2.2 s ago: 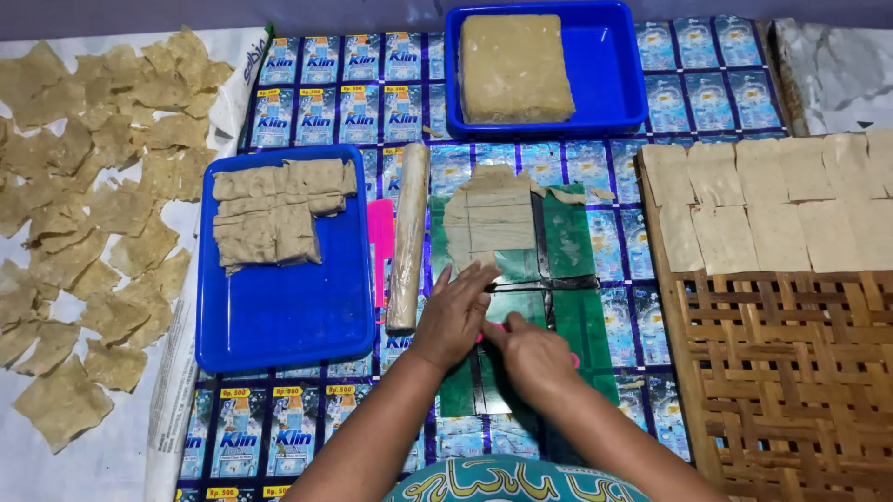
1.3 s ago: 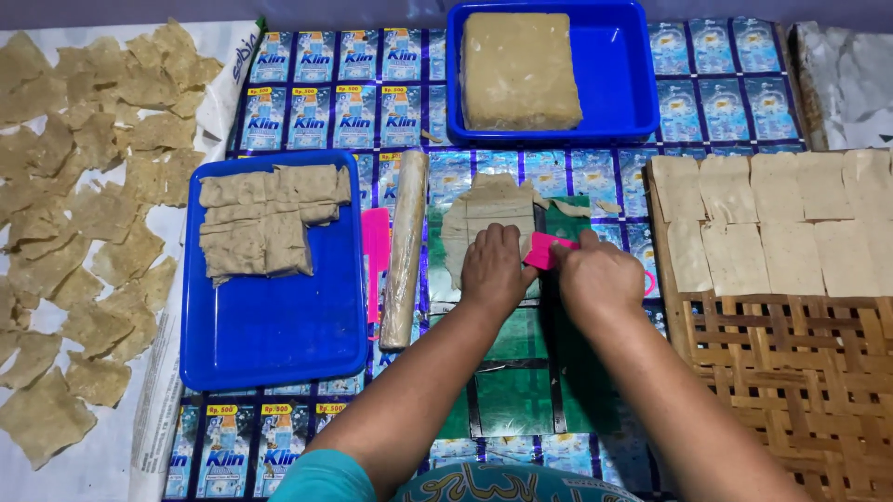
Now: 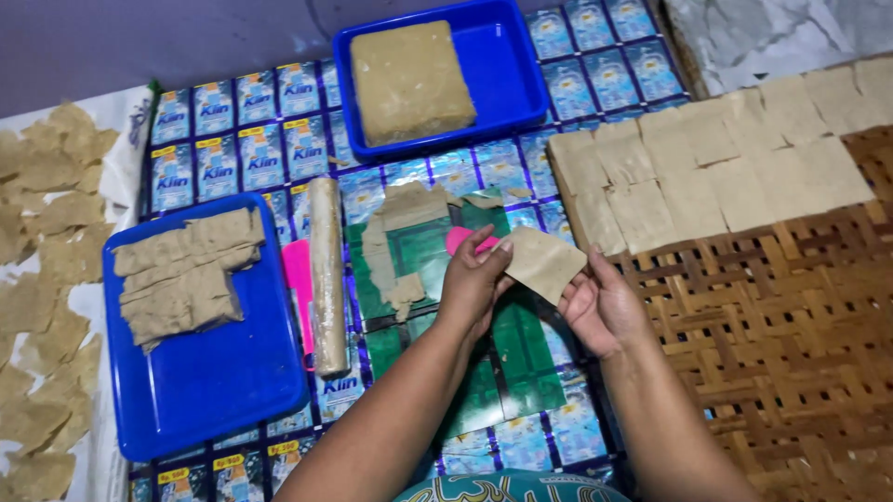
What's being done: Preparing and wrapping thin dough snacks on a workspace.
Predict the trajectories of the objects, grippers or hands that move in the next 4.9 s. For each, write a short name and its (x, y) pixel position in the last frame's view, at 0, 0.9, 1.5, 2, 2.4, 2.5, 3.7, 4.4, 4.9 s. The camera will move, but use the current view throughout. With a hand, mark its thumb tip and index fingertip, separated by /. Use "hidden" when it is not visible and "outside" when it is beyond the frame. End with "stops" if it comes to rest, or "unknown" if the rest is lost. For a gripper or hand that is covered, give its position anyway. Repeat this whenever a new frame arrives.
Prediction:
pink plastic spatula: (491, 247) (491, 247) (491, 247) (491, 247) (506, 245) (502, 241) (430, 263) (541, 192) (483, 218)
thin rectangular dough piece: (543, 262) outside (878, 142) (875, 146) hidden hidden hidden hidden hidden
ragged dough sheet: (398, 216) (398, 216) (398, 216) (398, 216) (398, 216) (398, 216) (396, 211) (400, 198) (409, 196)
left hand: (508, 246)/(488, 229) (665, 340)/(657, 284) (669, 332)/(659, 278) (669, 332)/(659, 278) (585, 319)/(596, 298) (524, 315)/(537, 298) (417, 321)/(381, 292) (400, 265)/(378, 228) (451, 220)/(424, 180)
right hand: (594, 248)/(567, 248) outside outside outside (574, 244)/(565, 237) (524, 262)/(519, 239) (421, 270)/(408, 263) (547, 216)/(545, 201) (494, 265)/(491, 223)

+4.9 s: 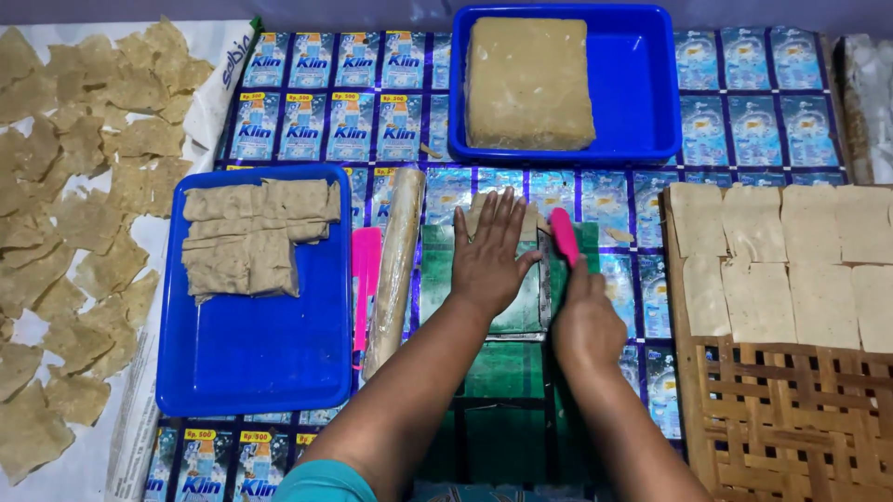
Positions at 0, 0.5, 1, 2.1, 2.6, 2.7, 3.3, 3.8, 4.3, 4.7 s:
pink plastic spatula: (571, 251) (549, 208) (534, 205) (534, 211) (615, 232) (613, 234) stops
plastic-wrapped rolling pin: (393, 272) (393, 272) (393, 272) (393, 272) (394, 236) (416, 248) (526, 235) (513, 226) (507, 230) (508, 251)
ragged dough sheet: (505, 216) (503, 219) (509, 223) (507, 231) (499, 242) stops
left hand: (542, 251)/(523, 200) (484, 218)/(478, 192) (491, 236)/(498, 205) (485, 216)/(496, 197) (414, 276)/(381, 226) (420, 288)/(396, 244) (545, 257)/(552, 208) (471, 187)/(459, 200) (450, 198)/(448, 194) (456, 231)/(450, 200)
right hand: (575, 310)/(582, 262) (540, 222)/(536, 200) (535, 232)/(535, 213) (537, 234)/(536, 222) (613, 260)/(629, 232) (603, 263)/(615, 233) (578, 220)/(599, 228) (549, 198)/(563, 209) (550, 199)/(544, 167) (547, 232)/(552, 190)

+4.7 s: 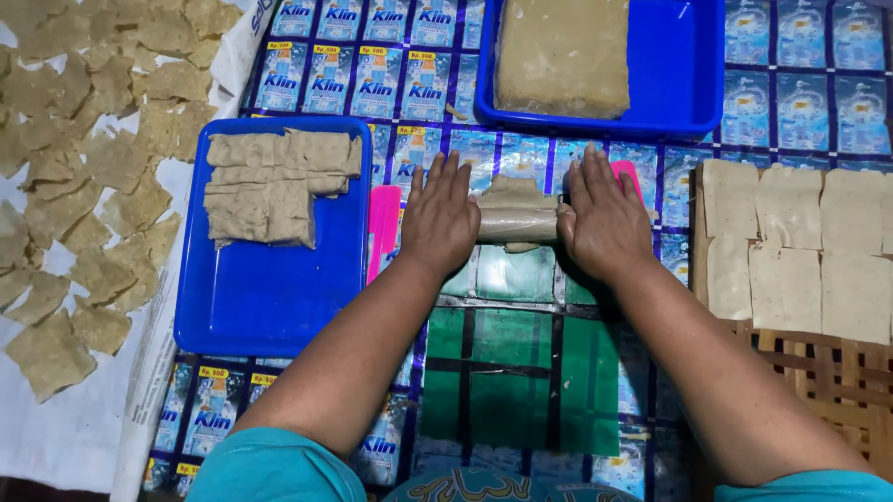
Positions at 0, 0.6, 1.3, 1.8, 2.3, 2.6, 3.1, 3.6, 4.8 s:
plastic-wrapped rolling pin: (522, 224) (522, 250) (509, 207) (515, 251) (507, 370) (502, 367) (493, 368) (500, 360) (494, 223)
left hand: (471, 198)/(466, 166) (469, 248)/(461, 214) (457, 153)/(449, 118) (467, 247)/(467, 216) (463, 317)/(452, 313) (461, 324)/(452, 317) (460, 323)/(450, 318) (451, 297)/(442, 306) (430, 208)/(430, 180)
right hand: (565, 207)/(575, 164) (547, 261)/(573, 211) (540, 155)/(559, 108) (528, 267)/(570, 217) (560, 253)/(600, 230) (530, 256)/(577, 224) (505, 261)/(530, 217) (522, 257)/(527, 231) (548, 218)/(570, 176)

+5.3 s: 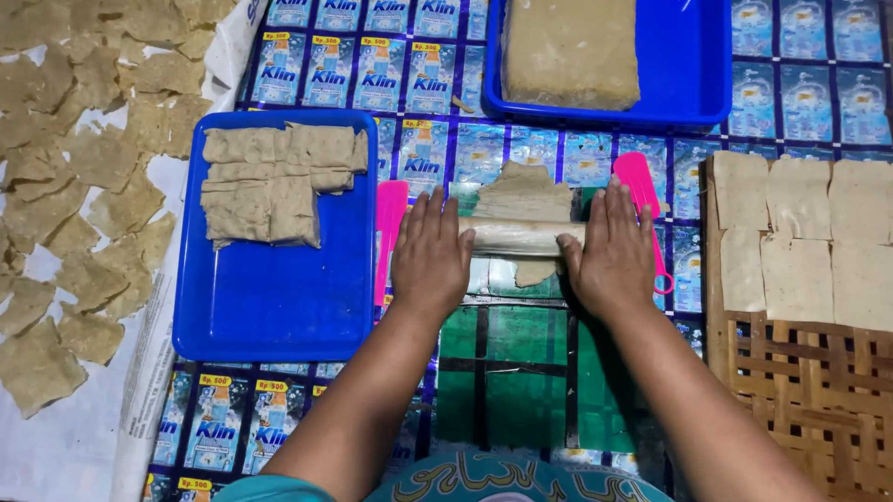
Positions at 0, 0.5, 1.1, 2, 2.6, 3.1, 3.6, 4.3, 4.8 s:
pink plastic spatula: (646, 209) (646, 209) (646, 209) (646, 209) (646, 209) (646, 209) (646, 209) (640, 207) (575, 319)
plastic-wrapped rolling pin: (519, 237) (521, 191) (518, 206) (512, 277) (517, 201) (515, 207) (518, 261) (442, 213) (448, 215)
left hand: (470, 234)/(454, 201) (464, 140)/(447, 99) (465, 174)/(462, 146) (465, 305)/(459, 262) (470, 151)/(449, 117) (468, 177)/(459, 141) (477, 278)/(465, 237) (454, 279)/(442, 241) (462, 293)/(463, 258)
right hand: (563, 236)/(600, 193) (578, 140)/(602, 87) (567, 176)/(574, 137) (553, 302)/(583, 250) (557, 155)/(572, 108) (549, 179)/(568, 133) (550, 296)/(573, 247) (638, 217)/(661, 209) (575, 333)/(589, 325)

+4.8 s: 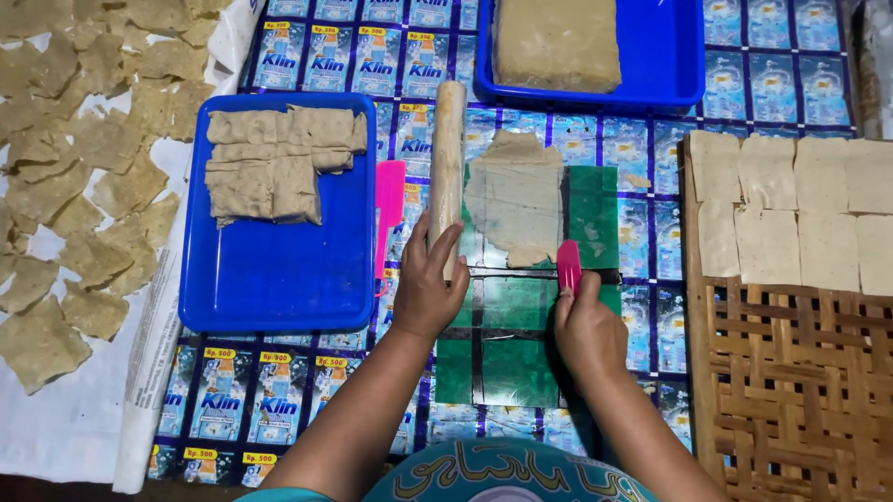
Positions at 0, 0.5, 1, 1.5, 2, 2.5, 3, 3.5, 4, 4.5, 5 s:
pink plastic spatula: (569, 276) (568, 265) (568, 238) (566, 259) (563, 244) (563, 209) (534, 197) (490, 259) (486, 211) (528, 167) (631, 186)
right hand: (568, 296)/(581, 290) (565, 285)/(579, 278) (567, 256)/(581, 249) (564, 280)/(581, 275) (561, 266)/(577, 260) (560, 232)/(575, 223) (535, 217)/(549, 211) (493, 280)/(506, 271) (489, 236)/(503, 223) (535, 183)/(535, 173) (615, 190)/(611, 179)

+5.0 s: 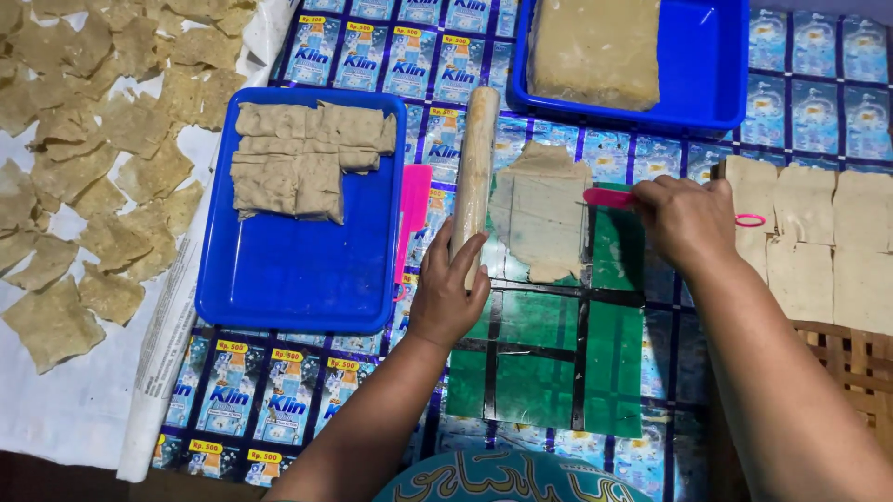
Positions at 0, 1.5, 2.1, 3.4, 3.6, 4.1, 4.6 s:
pink plastic spatula: (663, 206) (590, 190) (651, 252) (654, 286) (650, 288) (631, 231) (603, 235)
right hand: (644, 208)/(641, 197) (569, 196)/(571, 194) (627, 253)/(630, 258) (643, 289)/(626, 256) (631, 282)/(610, 262) (636, 253)/(635, 232) (599, 244)/(611, 254)

